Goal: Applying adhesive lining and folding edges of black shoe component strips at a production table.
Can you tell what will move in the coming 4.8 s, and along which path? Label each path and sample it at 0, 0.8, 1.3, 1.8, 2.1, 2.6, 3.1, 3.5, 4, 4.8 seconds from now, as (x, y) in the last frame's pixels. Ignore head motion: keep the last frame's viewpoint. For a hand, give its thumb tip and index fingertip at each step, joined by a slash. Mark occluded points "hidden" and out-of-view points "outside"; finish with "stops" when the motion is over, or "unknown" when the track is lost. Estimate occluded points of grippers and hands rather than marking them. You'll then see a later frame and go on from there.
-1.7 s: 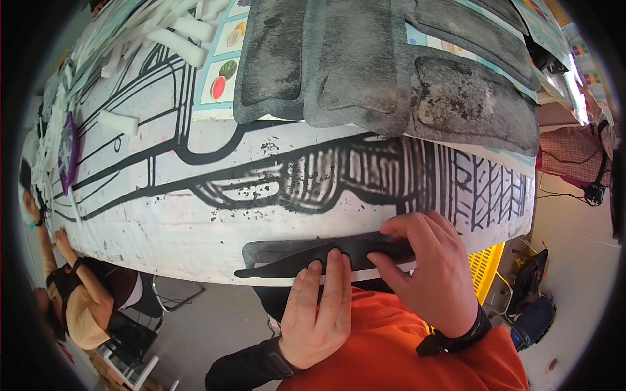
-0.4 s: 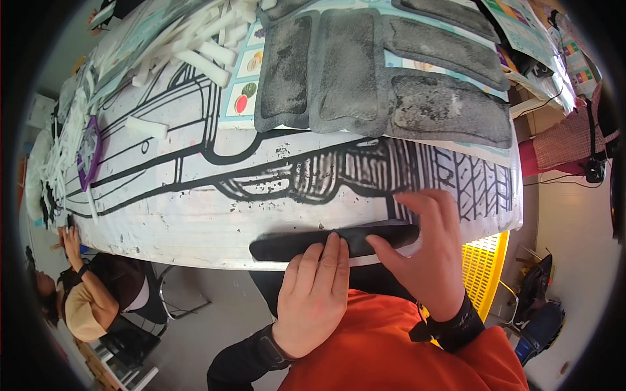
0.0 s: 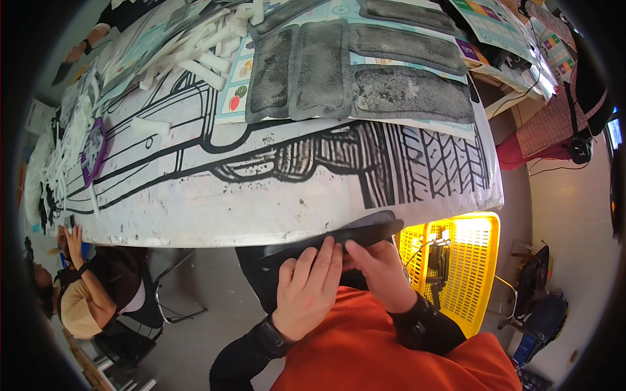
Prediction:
black shoe component strip: (333, 239) (350, 284) (354, 287) (350, 281) (350, 281) (355, 281) (357, 276) (364, 275) (366, 272) (370, 259)
left hand: (327, 269)/(334, 246) (337, 291)/(333, 284) (341, 290)/(333, 289) (331, 289)/(326, 285) (329, 288)/(324, 286) (333, 288)/(326, 285) (339, 286)/(330, 268) (354, 272)/(349, 267) (350, 275)/(348, 269) (360, 269)/(360, 255)
right hand: (348, 246)/(339, 249) (359, 279)/(361, 262) (364, 277)/(368, 263) (366, 275)/(369, 257) (368, 269)/(371, 254) (377, 263)/(380, 254) (372, 264)/(373, 254) (375, 264)/(378, 246) (383, 262)/(382, 244) (379, 261)/(377, 246)

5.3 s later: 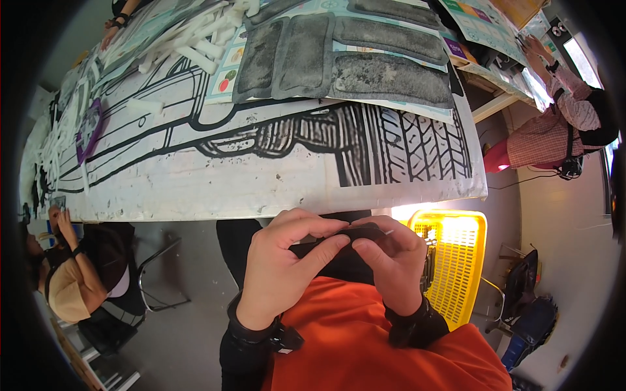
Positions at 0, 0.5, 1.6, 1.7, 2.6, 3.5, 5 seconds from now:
black shoe component strip: (342, 238) (318, 270) (319, 262) (324, 258) (340, 256) (329, 250) (327, 245)
left hand: (336, 244)/(342, 223) (322, 282)/(326, 263) (325, 270)/(329, 245) (330, 268)/(329, 246) (332, 250)/(330, 244) (322, 234)/(319, 232) (311, 257)/(311, 238)
right hand: (351, 244)/(356, 222) (341, 284)/(349, 256) (341, 273)/(347, 250) (344, 265)/(348, 244) (345, 250)/(350, 236) (345, 236)/(343, 230) (340, 245)/(338, 223)

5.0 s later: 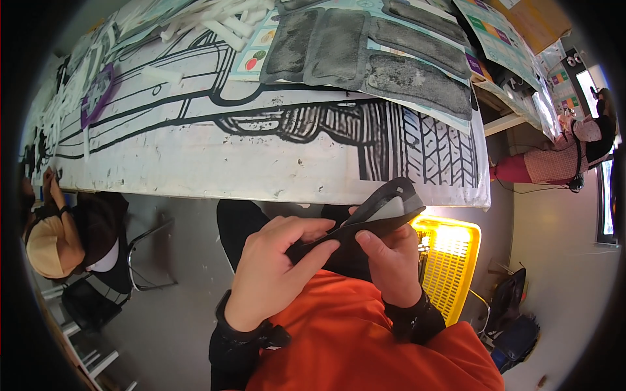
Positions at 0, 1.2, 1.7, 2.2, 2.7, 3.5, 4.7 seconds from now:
black shoe component strip: (344, 235) (352, 236) (358, 233) (365, 235) (363, 236) (369, 232) (367, 245)
left hand: (328, 246)/(330, 226) (334, 236)/(334, 231) (342, 236)/(339, 222) (352, 230)/(348, 227) (353, 230)/(349, 226) (364, 225)/(362, 215) (365, 234)/(377, 219)
right hand: (356, 236)/(357, 214) (365, 225)/(367, 212) (372, 228)/(372, 211) (379, 226)/(381, 212) (376, 223)/(377, 211) (383, 217)/(384, 207) (372, 233)/(376, 230)

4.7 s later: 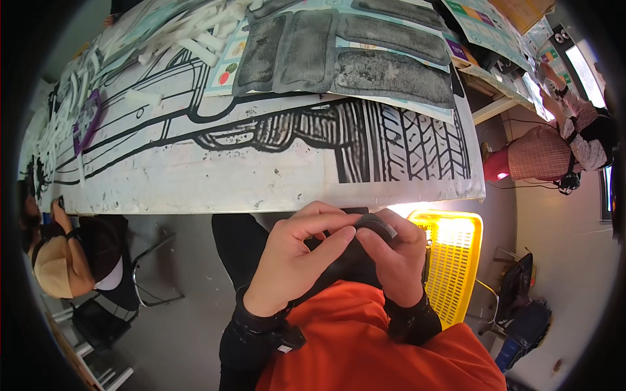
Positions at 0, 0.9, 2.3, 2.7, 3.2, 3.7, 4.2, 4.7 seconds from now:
black shoe component strip: (350, 246) (346, 253) (334, 258) (333, 244) (326, 244) (314, 234) (280, 238) (285, 246)
left hand: (346, 236)/(359, 220) (351, 228)/(354, 221) (344, 213)/(348, 207) (336, 206)/(341, 210) (321, 202)/(325, 199) (303, 195)/(313, 195) (263, 195)/(271, 196) (270, 211)/(275, 209)
right hand: (356, 234)/(360, 231) (352, 231)/(357, 228) (357, 227)/(364, 224) (355, 217)/(361, 212) (322, 242)/(327, 229) (316, 236)/(324, 228) (371, 358)/(387, 377) (287, 237)/(290, 172)

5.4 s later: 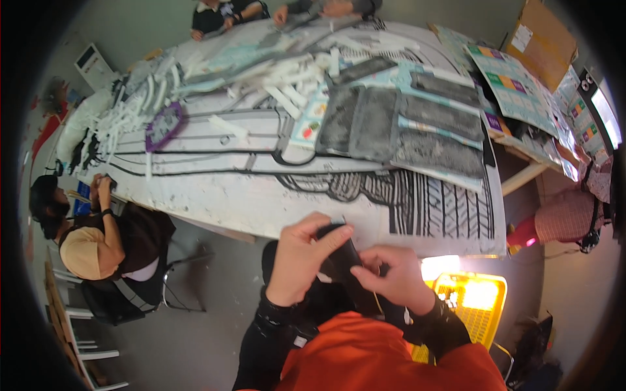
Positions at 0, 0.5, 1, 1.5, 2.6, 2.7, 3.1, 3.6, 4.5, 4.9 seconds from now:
black shoe component strip: (350, 271) (353, 263) (347, 265) (353, 263) (381, 248) (377, 246) (391, 251) (353, 273) (356, 264) (362, 258)
left hand: (348, 230)/(347, 230) (346, 225)/(345, 233) (349, 227)/(341, 235) (348, 238)/(353, 230) (206, 290)/(170, 258) (268, 321)/(269, 297) (262, 255)/(271, 270) (347, 252)/(344, 254) (358, 263)/(356, 260) (364, 272)/(363, 266)
right hand: (354, 271)/(358, 260) (358, 260)/(363, 251) (354, 262)/(359, 254) (358, 258)/(365, 251) (390, 234)/(396, 228) (385, 233)/(391, 228) (400, 236)/(405, 234) (356, 265)/(363, 260) (362, 259)/(370, 254) (369, 258)/(377, 252)

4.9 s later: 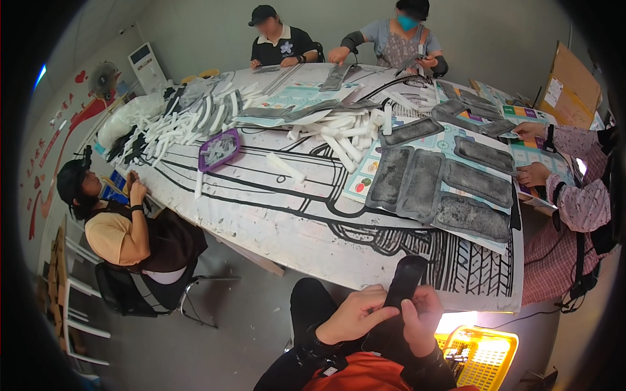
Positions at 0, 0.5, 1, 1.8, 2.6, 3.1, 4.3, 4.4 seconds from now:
black shoe component strip: (395, 301) (400, 302) (410, 298) (419, 290) (431, 287) (435, 290) (413, 286) (414, 284)
left hand: (396, 312)/(395, 308) (399, 319)/(388, 313) (395, 326)/(385, 319) (395, 333)/(387, 329) (397, 329)/(395, 329) (399, 324)/(406, 328) (376, 319)/(382, 321) (375, 324)/(381, 322)
right hand: (401, 301)/(408, 297) (399, 298)/(400, 291) (408, 292)/(409, 283) (423, 281)/(426, 272) (443, 274)/(440, 272) (454, 271)/(449, 276) (417, 276)/(416, 272) (418, 275)/(417, 272)

